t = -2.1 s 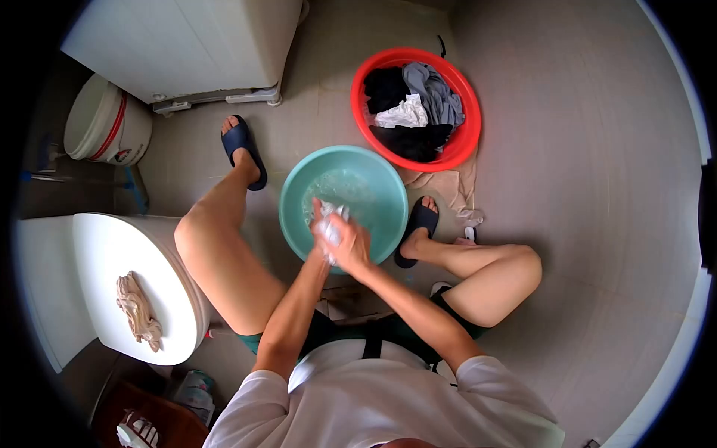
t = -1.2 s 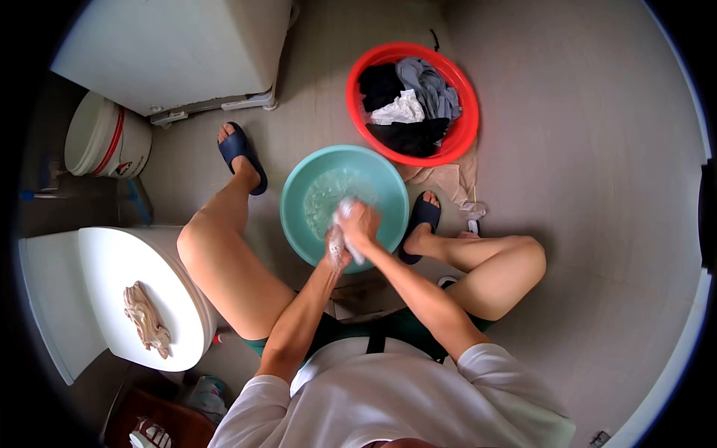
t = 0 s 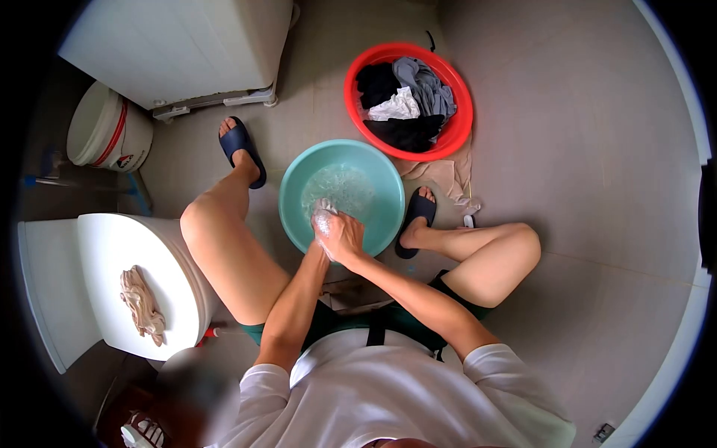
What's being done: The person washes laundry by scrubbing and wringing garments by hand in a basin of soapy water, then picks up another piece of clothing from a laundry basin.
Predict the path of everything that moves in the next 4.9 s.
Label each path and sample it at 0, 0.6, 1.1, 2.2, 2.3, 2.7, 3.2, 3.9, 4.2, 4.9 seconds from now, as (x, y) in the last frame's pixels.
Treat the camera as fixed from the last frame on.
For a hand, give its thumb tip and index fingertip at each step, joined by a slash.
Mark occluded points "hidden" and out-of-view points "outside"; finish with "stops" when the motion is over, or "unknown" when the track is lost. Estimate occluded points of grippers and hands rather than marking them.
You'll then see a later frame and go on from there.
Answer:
light grey ribbed underwear: (324, 221) (352, 198) (323, 219) (322, 218) (329, 221) (343, 210) (329, 215) (351, 201) (346, 190) (336, 174)
left hand: (324, 198)/(346, 197) (317, 182)/(328, 176) (327, 193)/(337, 197) (313, 197)/(316, 200) (345, 206)/(336, 201) (331, 186)/(335, 183) (316, 191)/(343, 199) (326, 179)/(334, 176) (333, 179)/(344, 174) (306, 163)/(329, 155)
right hand: (315, 219)/(328, 211) (380, 183)/(380, 180) (321, 221)/(326, 213) (322, 225)/(323, 209) (330, 205)/(335, 195) (345, 212)/(348, 202) (322, 221)/(324, 211) (365, 175)/(371, 168) (349, 212)/(362, 183) (356, 188)/(356, 176)

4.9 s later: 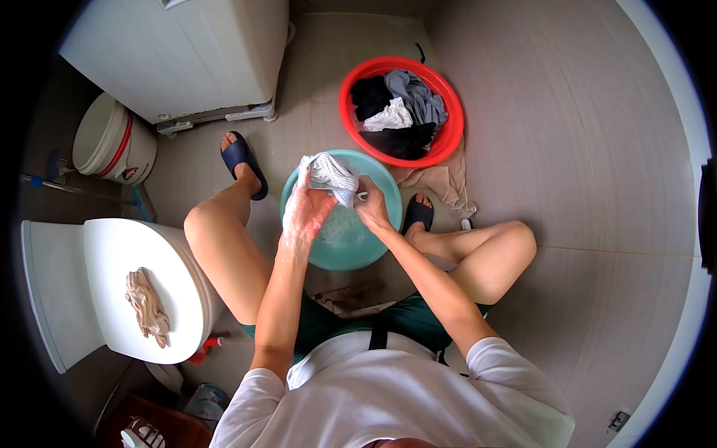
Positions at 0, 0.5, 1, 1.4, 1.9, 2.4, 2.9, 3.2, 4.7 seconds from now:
light grey ribbed underwear: (334, 177) (337, 193) (358, 197) (352, 199) (334, 198) (358, 212) (362, 202) (350, 212) (334, 216)
left hand: (306, 165)/(326, 158) (284, 177)/(287, 175) (318, 192)/(321, 186) (335, 197)/(360, 200) (316, 184)/(326, 176) (320, 186)/(331, 185) (322, 207)/(327, 210) (333, 207)/(345, 207) (325, 196)/(344, 198)
right hand: (354, 191)/(353, 180) (389, 197)/(391, 190) (390, 195)/(377, 189) (358, 203)/(363, 186) (385, 207)/(382, 207) (408, 202)/(398, 198) (413, 191)/(415, 179) (371, 206)/(370, 199) (334, 209)/(341, 206)

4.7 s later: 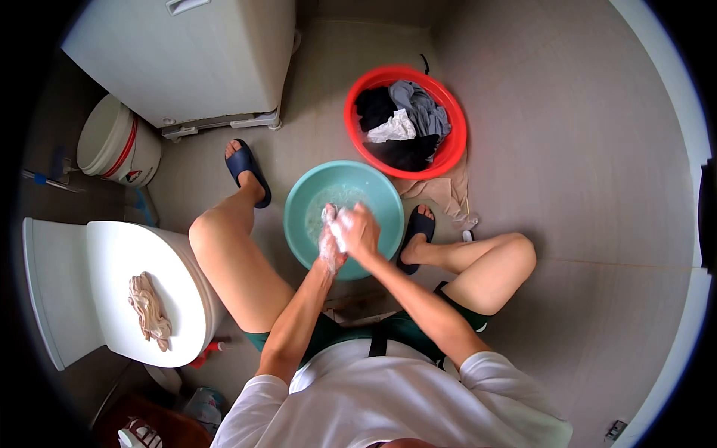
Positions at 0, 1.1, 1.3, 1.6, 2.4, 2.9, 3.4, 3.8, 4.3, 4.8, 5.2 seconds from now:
light grey ribbed underwear: (337, 227) (333, 229) (336, 217) (331, 227) (332, 238) (349, 233) (338, 228) (338, 230) (349, 222) (329, 242) (331, 239)
left hand: (329, 208)/(347, 210) (327, 201)/(334, 196) (327, 212)/(344, 207) (323, 210)/(341, 210) (335, 209)/(345, 221) (342, 222)/(355, 217) (338, 209)/(352, 208) (331, 211)/(348, 212) (325, 198)/(341, 190) (324, 208)/(333, 223) (333, 217)/(343, 217)
right hand: (338, 221)/(345, 217) (329, 260)/(348, 220) (336, 213)/(344, 205) (325, 240)/(332, 234) (331, 239)/(336, 233) (344, 211)/(347, 204) (341, 214)/(348, 203) (340, 216)/(348, 209) (366, 221)/(364, 200) (333, 244)/(336, 229) (334, 228)/(341, 233)

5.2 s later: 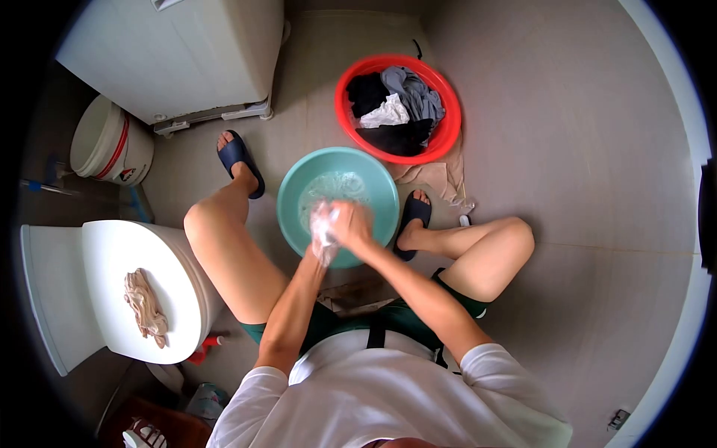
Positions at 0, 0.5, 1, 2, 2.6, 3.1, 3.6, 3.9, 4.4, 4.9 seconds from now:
light grey ribbed underwear: (324, 226) (333, 215) (323, 221) (361, 218) (405, 208) (436, 185) (398, 198) (365, 195) (339, 207) (335, 217)
left hand: (326, 203)/(336, 203) (331, 199)/(343, 197) (318, 196)/(331, 205) (355, 191)/(363, 190) (389, 189)/(385, 171) (368, 98)/(362, 80) (325, 209)/(318, 159) (280, 166)/(322, 159) (322, 187)/(339, 184) (331, 198)/(345, 187)
right hand: (326, 214)/(334, 219) (332, 196)/(337, 197) (317, 233)/(321, 229) (368, 227)/(374, 212) (430, 194)/(429, 172) (551, 146)/(546, 140) (477, 219)/(479, 165) (419, 206)/(405, 182) (339, 228)/(336, 209) (331, 216)/(340, 209)

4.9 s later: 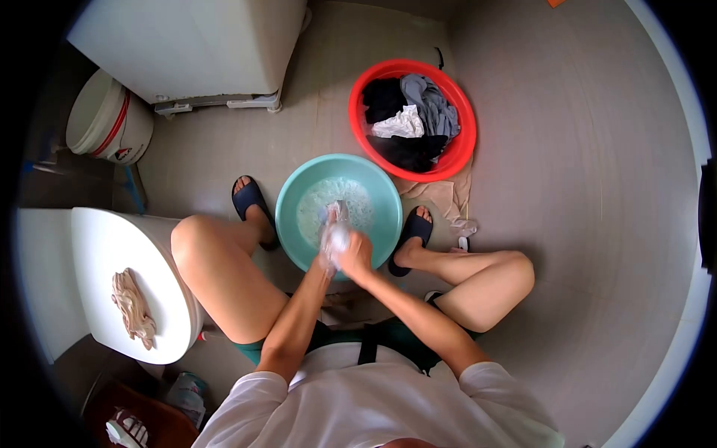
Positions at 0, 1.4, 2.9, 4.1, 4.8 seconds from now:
light grey ribbed underwear: (337, 234) (341, 223) (348, 237) (363, 243) (341, 241)
left hand: (335, 212)/(351, 203) (319, 209)/(338, 199) (336, 219)/(352, 216) (357, 233)/(366, 229) (336, 214)/(346, 206)
right hand: (334, 233)/(344, 227) (351, 252)/(356, 212) (339, 223)/(343, 213) (383, 202)/(374, 200) (324, 270)/(333, 263)

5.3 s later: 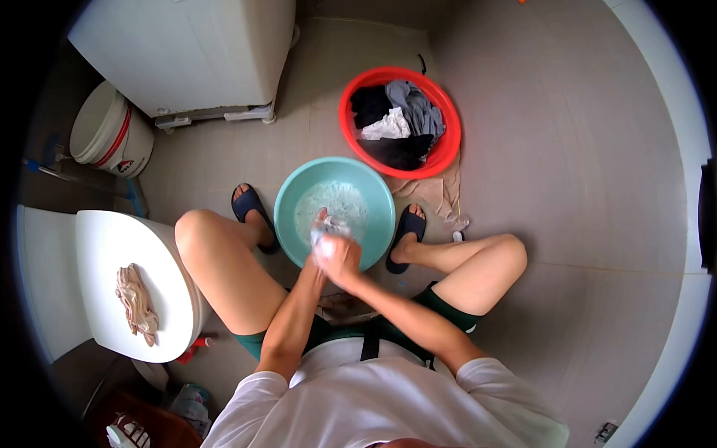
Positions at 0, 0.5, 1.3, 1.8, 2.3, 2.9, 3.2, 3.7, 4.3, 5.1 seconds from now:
light grey ribbed underwear: (327, 237) (345, 231) (344, 230) (352, 216) (363, 206) (376, 167) (366, 157) (363, 190) (370, 226) (389, 233)
left hand: (321, 211)/(336, 216) (330, 220)/(345, 214) (330, 220)/(344, 213) (328, 199)/(348, 196) (331, 188)/(326, 190) (333, 81)/(332, 76) (270, 87)/(280, 81) (323, 152)/(357, 147) (356, 224)/(355, 182) (359, 244)/(375, 205)
right hand: (320, 241)/(326, 234) (336, 215)/(339, 213) (336, 210)/(340, 213) (379, 193)/(373, 201) (386, 207)/(391, 207) (442, 193)/(450, 179) (439, 217)/(443, 208) (390, 201)/(404, 181) (407, 202)/(399, 191) (423, 203)/(402, 183)

